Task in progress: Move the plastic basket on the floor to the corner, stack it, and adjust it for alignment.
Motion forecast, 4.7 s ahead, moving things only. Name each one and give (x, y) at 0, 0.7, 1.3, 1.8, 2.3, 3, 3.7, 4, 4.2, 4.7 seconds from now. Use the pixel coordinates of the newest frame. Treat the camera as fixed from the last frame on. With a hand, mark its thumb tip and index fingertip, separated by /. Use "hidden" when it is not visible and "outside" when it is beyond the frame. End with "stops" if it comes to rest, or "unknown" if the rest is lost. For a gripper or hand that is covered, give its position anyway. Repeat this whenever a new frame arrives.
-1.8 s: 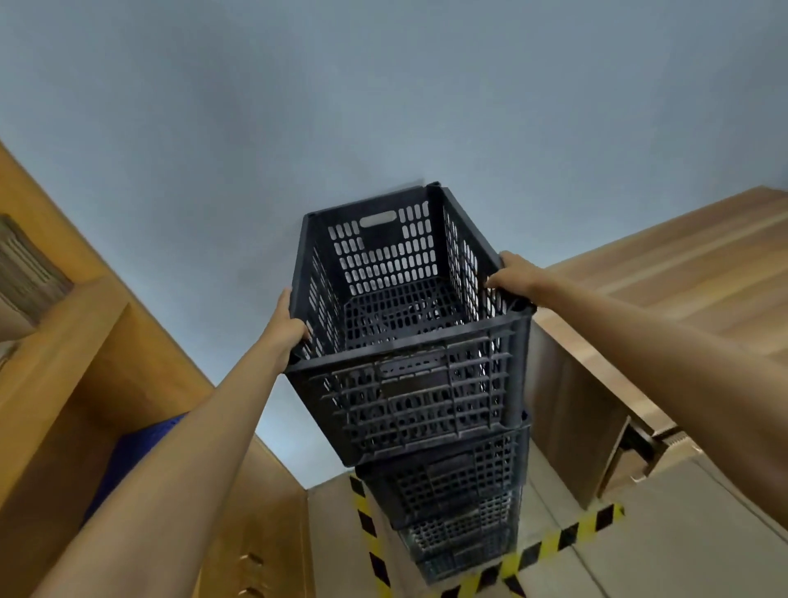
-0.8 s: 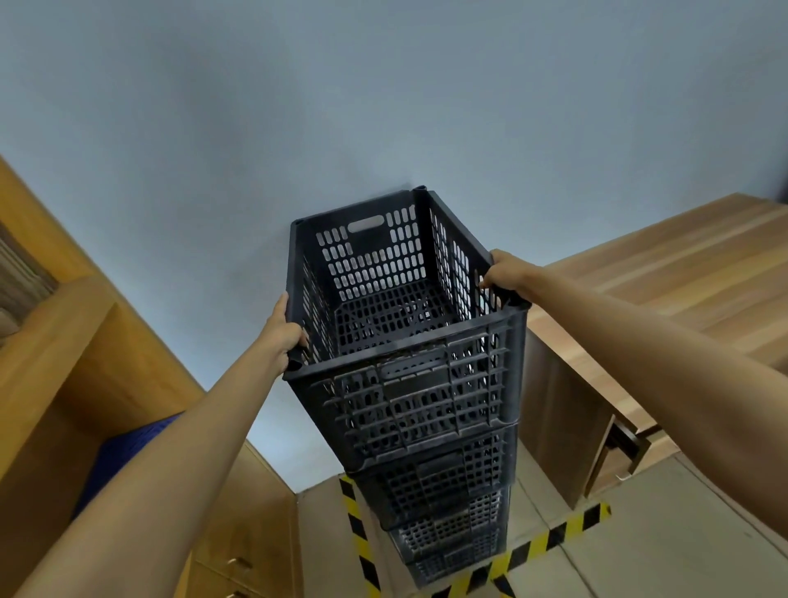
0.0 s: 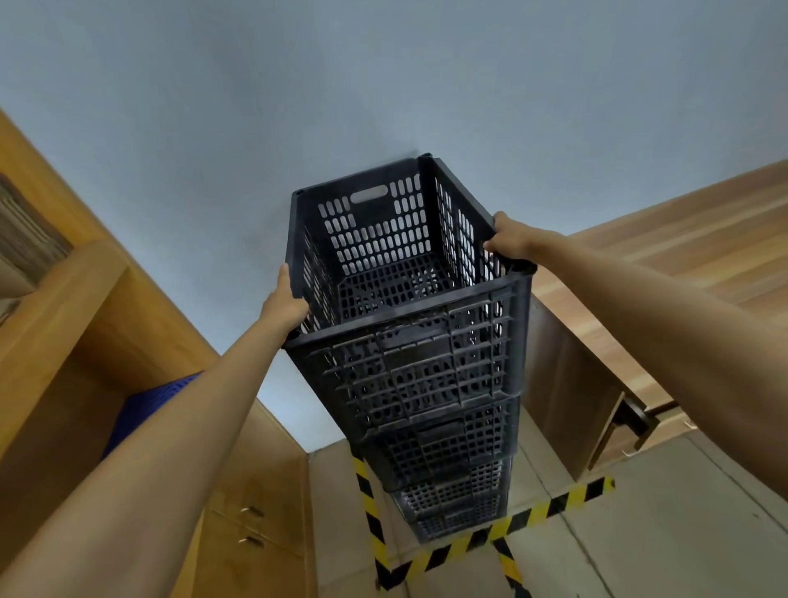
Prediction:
black plastic basket: (400, 302) (405, 290) (411, 290) (413, 289) (414, 290) (418, 288) (421, 289) (428, 292) (430, 291) (443, 289)
left hand: (297, 308)/(287, 262) (519, 236)/(496, 250) (519, 256)/(498, 242) (517, 259)/(496, 237) (517, 271)/(501, 251) (518, 279)/(503, 252) (520, 282)/(507, 258) (526, 290)/(510, 263) (525, 293)/(508, 261) (542, 281)/(510, 320)
right hand: (488, 244)/(491, 234) (478, 219)/(462, 215) (494, 242)/(477, 221) (501, 239)/(481, 222) (510, 252)/(502, 235) (512, 251)/(506, 239) (513, 254)/(508, 240) (519, 262)/(514, 245) (518, 266)/(512, 247) (528, 268)/(504, 247)

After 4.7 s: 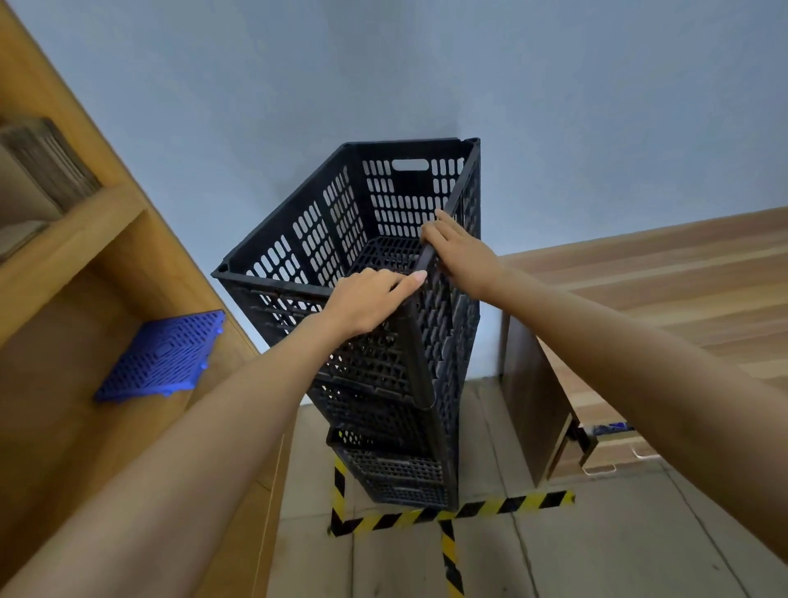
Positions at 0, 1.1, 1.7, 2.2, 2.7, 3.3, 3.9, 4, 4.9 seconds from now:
black plastic basket: (367, 269) (367, 269) (374, 282) (353, 282) (361, 276) (362, 283) (339, 268) (339, 268) (377, 261)
black plastic basket: (392, 413) (374, 416) (373, 412) (366, 419) (372, 408) (369, 412) (331, 394) (331, 394) (432, 384)
black plastic basket: (394, 466) (394, 466) (394, 466) (394, 466) (394, 466) (394, 466) (394, 466) (394, 466) (451, 410)
black plastic basket: (406, 493) (406, 493) (406, 493) (406, 493) (406, 493) (406, 493) (406, 493) (406, 493) (463, 434)
left hand: (421, 273)/(398, 305) (290, 362)/(283, 363) (293, 358)/(299, 368) (277, 373)/(284, 385) (292, 368)/(296, 378) (292, 371)/(294, 384) (446, 387)/(469, 379) (484, 334)/(500, 324) (432, 263)/(425, 239)
right hand: (447, 262)/(425, 239) (411, 415)/(437, 392) (424, 399)/(441, 389) (421, 399)/(431, 393) (431, 392)/(440, 385) (431, 395)/(442, 389) (462, 297)/(478, 255) (458, 246)/(468, 201) (439, 234)/(441, 214)

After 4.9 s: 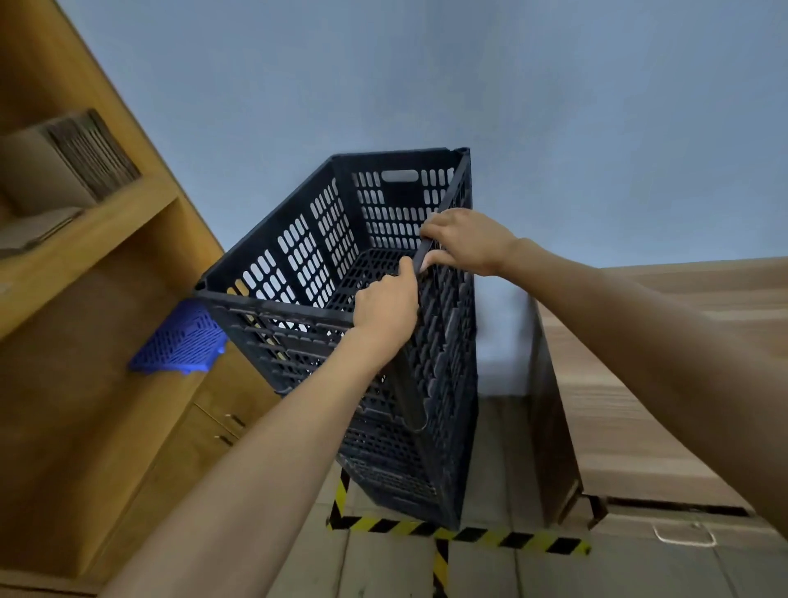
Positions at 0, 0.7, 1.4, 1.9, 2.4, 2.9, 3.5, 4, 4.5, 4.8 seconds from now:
black plastic basket: (355, 284) (354, 284) (341, 279) (331, 279) (320, 284) (317, 286) (292, 288) (261, 309) (273, 305) (287, 302)
black plastic basket: (400, 425) (394, 429) (378, 427) (366, 437) (360, 443) (357, 445) (317, 433) (307, 432) (321, 421) (336, 414)
black plastic basket: (400, 469) (395, 474) (372, 469) (351, 478) (345, 484) (339, 486) (306, 478) (282, 489) (296, 480) (317, 472)
black plastic basket: (406, 499) (399, 504) (373, 496) (345, 501) (334, 506) (332, 510) (305, 510) (278, 527) (294, 518) (316, 508)
left hand: (407, 296)/(403, 267) (410, 298)/(405, 272) (408, 299)/(404, 268) (407, 302)/(405, 270) (405, 305)/(403, 274) (401, 307)/(399, 272) (340, 294)/(343, 255) (283, 335)/(283, 300) (264, 326)/(265, 288) (268, 323)/(266, 285)
right hand: (418, 265)/(433, 237) (419, 261)/(434, 236) (430, 259)/(427, 237) (433, 258)/(422, 235) (422, 257)/(424, 240) (422, 256)/(424, 247) (376, 251)/(379, 239) (309, 295)/(321, 269) (297, 283)/(315, 269) (317, 273)/(320, 261)

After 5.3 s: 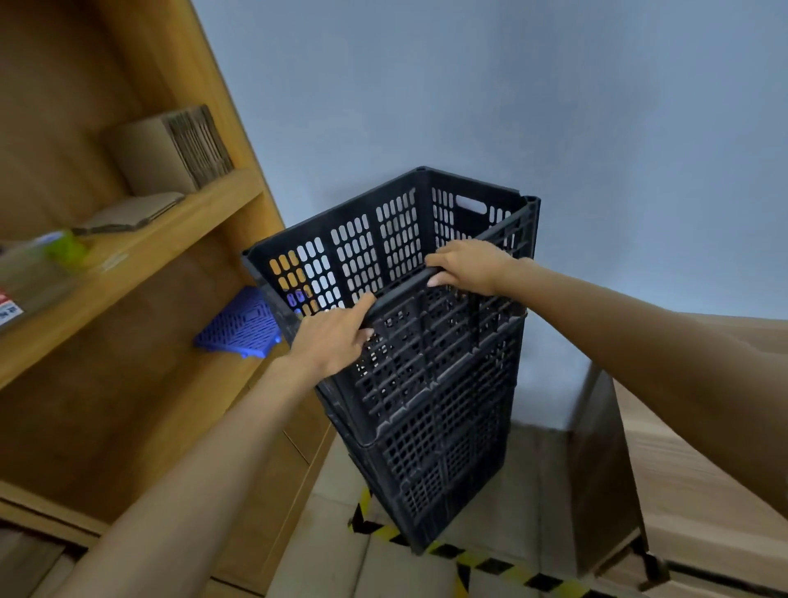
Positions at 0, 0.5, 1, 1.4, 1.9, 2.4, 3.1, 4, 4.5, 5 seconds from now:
black plastic basket: (396, 302) (413, 293) (407, 296) (402, 314) (416, 336) (441, 344) (446, 329) (415, 288) (424, 291) (459, 279)
black plastic basket: (437, 413) (456, 394) (445, 405) (429, 433) (416, 474) (434, 502) (452, 485) (388, 415) (398, 416) (445, 401)
black plastic basket: (438, 466) (465, 445) (452, 455) (433, 490) (410, 536) (437, 567) (461, 545) (382, 456) (388, 458) (434, 446)
black plastic basket: (441, 502) (474, 477) (456, 487) (437, 525) (409, 571) outside (465, 582) (377, 481) (381, 482) (428, 472)
left hand: (371, 324)/(369, 304) (403, 300)/(375, 313) (395, 306)/(366, 319) (370, 330)/(339, 337) (360, 343)/(334, 341) (432, 370)/(417, 335) (391, 346)/(420, 313) (362, 294)/(385, 267) (374, 300)/(401, 273) (416, 286)/(443, 257)
right hand: (429, 281)/(437, 269) (444, 271)/(472, 259) (440, 277)/(470, 268) (430, 301)/(468, 294) (429, 328)/(480, 327) (441, 343)/(482, 329) (461, 354)/(493, 334) (424, 317)/(431, 282) (443, 323)/(450, 286) (490, 304)/(501, 271)

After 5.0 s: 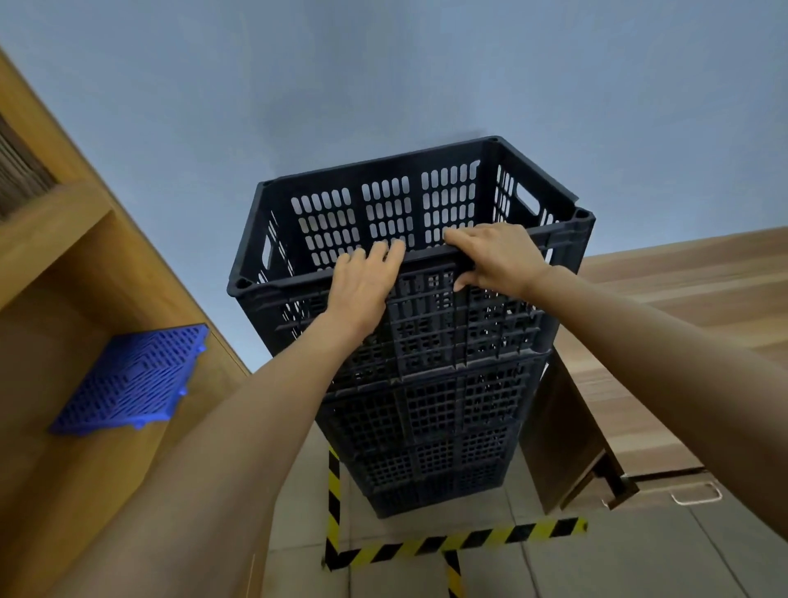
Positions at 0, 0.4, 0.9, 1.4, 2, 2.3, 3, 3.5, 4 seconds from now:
black plastic basket: (412, 265) (417, 267) (427, 264) (405, 261) (426, 245) (406, 246) (400, 239) (397, 256) (393, 260)
black plastic basket: (433, 404) (450, 409) (464, 405) (438, 397) (450, 378) (433, 379) (421, 367) (415, 391) (408, 399)
black plastic basket: (437, 459) (467, 458) (486, 454) (458, 441) (461, 423) (451, 422) (432, 412) (425, 440) (416, 456)
black plastic basket: (440, 491) (478, 489) (501, 486) (472, 470) (470, 452) (464, 450) (439, 440) (432, 473) (420, 496)
left hand: (365, 284)/(389, 245) (388, 281)/(370, 260) (371, 265)/(352, 279) (346, 259)/(322, 273) (389, 240)/(368, 252) (353, 242)/(333, 259) (357, 233)/(340, 242) (356, 250)/(341, 253) (358, 263)/(350, 235)
right hand: (452, 286)/(456, 247) (443, 282)/(452, 249) (438, 268)/(452, 247) (407, 265)/(421, 247) (445, 241)/(453, 217) (416, 249)/(426, 229) (415, 239)/(429, 220) (421, 253)/(433, 232) (435, 266)/(436, 224)

